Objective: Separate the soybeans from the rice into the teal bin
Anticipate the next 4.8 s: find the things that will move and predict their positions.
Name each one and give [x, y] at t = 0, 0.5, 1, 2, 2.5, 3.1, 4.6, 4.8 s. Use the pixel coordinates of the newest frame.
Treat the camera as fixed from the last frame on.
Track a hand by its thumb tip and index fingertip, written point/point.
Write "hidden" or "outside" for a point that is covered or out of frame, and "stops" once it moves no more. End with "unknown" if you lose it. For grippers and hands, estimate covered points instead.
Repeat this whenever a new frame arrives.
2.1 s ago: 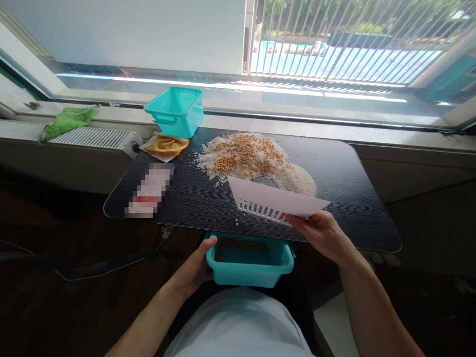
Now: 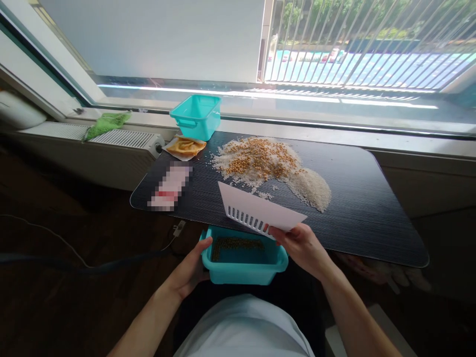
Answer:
teal plastic bin with soybeans: [244, 258] [245, 257] [256, 262] [271, 269] [263, 267] [248, 261] [228, 253] [242, 258]
white slotted plastic scraper: [259, 211] [264, 198] [315, 188] [309, 199] [284, 215] [300, 186] [242, 210] [293, 180]
left hand: [212, 236]/[222, 235] [215, 234]/[224, 234] [227, 236]/[235, 237] [238, 237]/[246, 240] [231, 237]/[242, 241] [216, 235]/[225, 237] [197, 237]/[208, 234] [210, 236]/[219, 236]
right hand: [269, 230]/[261, 232] [273, 217]/[264, 209] [315, 204]/[310, 209] [314, 220]/[307, 216] [299, 236]/[290, 230] [307, 203]/[302, 203] [257, 221]/[250, 217] [294, 198]/[292, 201]

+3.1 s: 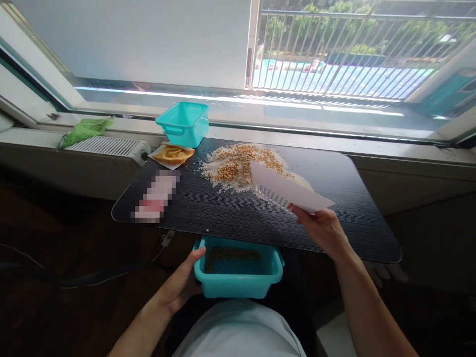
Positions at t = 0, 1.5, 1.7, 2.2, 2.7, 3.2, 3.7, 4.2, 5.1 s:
teal plastic bin with soybeans: [239, 268] [218, 262] [232, 265] [242, 268] [244, 268] [245, 268] [246, 268] [246, 268] [201, 262]
white slotted plastic scraper: [286, 191] [231, 217] [280, 186] [281, 185] [280, 188] [274, 188] [281, 205] [284, 202] [205, 211]
left hand: [205, 244]/[215, 244] [186, 247]/[198, 243] [199, 245]/[209, 244] [208, 244]/[218, 245] [211, 243]/[220, 243] [212, 243]/[221, 244] [213, 243]/[221, 243] [212, 242]/[222, 244] [165, 251]/[179, 248]
right hand: [292, 207]/[289, 207] [245, 227]/[239, 224] [281, 204]/[280, 205] [283, 200]/[281, 202] [285, 205]/[281, 205] [281, 205]/[276, 206] [287, 220]/[283, 222] [289, 220]/[285, 220] [216, 219]/[210, 213]

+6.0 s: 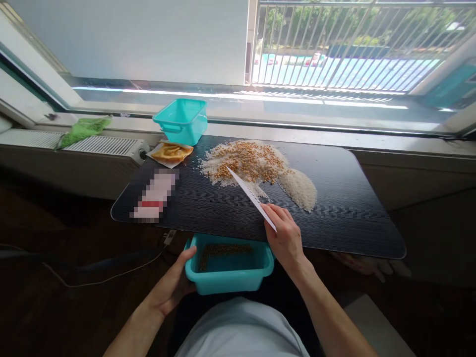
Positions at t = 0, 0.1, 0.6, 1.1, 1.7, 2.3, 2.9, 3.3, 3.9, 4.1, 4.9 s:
teal plastic bin with soybeans: [229, 265] [232, 265] [245, 268] [249, 268] stops
white slotted plastic scraper: [253, 198] [260, 199] [301, 190] [279, 188] [294, 200] [289, 206] [295, 190] [292, 190] [291, 201] [289, 207] [278, 201]
left hand: [198, 244]/[208, 244] [202, 243]/[211, 243] [215, 242]/[222, 242] [218, 241]/[225, 242] stops
right hand: [270, 217]/[259, 205] [277, 217]/[266, 206] [309, 205]/[301, 199] [288, 204]/[280, 201] [298, 218]/[292, 215] [296, 225]/[288, 219] [298, 207]/[294, 205] [296, 208]/[292, 207] [298, 218]/[292, 215] [298, 226]/[292, 225] [287, 219]/[280, 216]

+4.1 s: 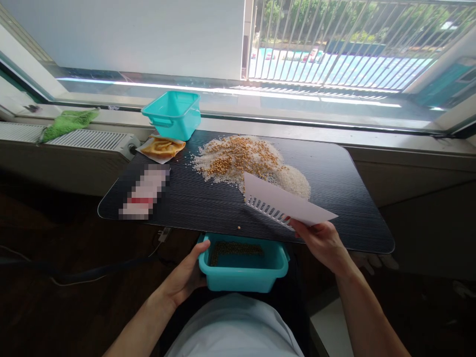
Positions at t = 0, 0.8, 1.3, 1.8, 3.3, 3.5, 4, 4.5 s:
teal plastic bin with soybeans: [243, 264] [244, 264] [235, 262] [232, 260] [247, 267] stops
white slotted plastic scraper: [283, 203] [271, 197] [242, 208] [250, 222] [278, 188] [273, 188] [271, 193] [267, 191]
left hand: [210, 238]/[220, 238] [210, 238]/[220, 239] [201, 239]/[214, 238] [200, 239]/[214, 238] [213, 236]/[226, 243] [215, 236]/[226, 242] [215, 236]/[226, 240] [209, 242]/[224, 245]
right hand: [290, 222]/[285, 221] [280, 215]/[273, 212] [256, 221]/[249, 215] [266, 238]/[257, 229] [282, 204]/[277, 204] [280, 204]/[274, 203] [279, 209]/[273, 209] [274, 209]/[269, 211]

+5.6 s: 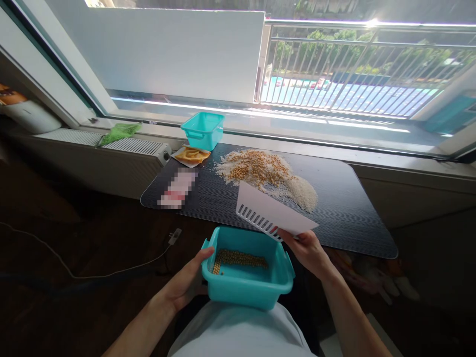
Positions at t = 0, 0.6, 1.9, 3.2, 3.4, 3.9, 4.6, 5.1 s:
teal plastic bin with soybeans: [247, 268] [257, 265] [258, 262] [264, 266] [264, 265] [263, 282] [261, 268] [261, 268]
white slotted plastic scraper: [271, 212] [279, 219] [284, 207] [281, 194] [282, 195] [284, 200] [281, 204] [280, 201]
left hand: [214, 244]/[227, 250] [222, 243]/[234, 246] [245, 289]/[236, 287] [245, 291]/[233, 284] [248, 285]/[229, 284] [241, 305]/[226, 297] [246, 286]/[232, 279] [244, 284]/[231, 278]
right hand: [277, 232]/[271, 228] [285, 239]/[276, 232] [284, 226]/[279, 226] [291, 205]/[287, 202] [291, 205]/[286, 201] [295, 211]/[290, 210] [293, 212]/[287, 209] [291, 211]/[284, 208]

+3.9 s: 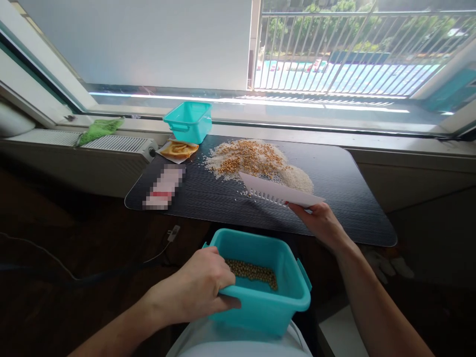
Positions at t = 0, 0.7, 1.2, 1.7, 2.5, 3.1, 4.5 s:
teal plastic bin with soybeans: [257, 281] [255, 266] [254, 266] [248, 265] stops
white slotted plastic scraper: [278, 192] [275, 197] [273, 194] [260, 197] [276, 178] stops
left hand: [234, 306]/[217, 300] [239, 286]/[225, 280] [237, 284]/[222, 279] [229, 281]/[217, 277] stops
right hand: [289, 204]/[284, 203] [287, 205]/[281, 201] [285, 204]/[278, 201] [271, 212]/[263, 207] [281, 193]/[283, 203] [282, 193]/[280, 196] [282, 192]/[282, 197]

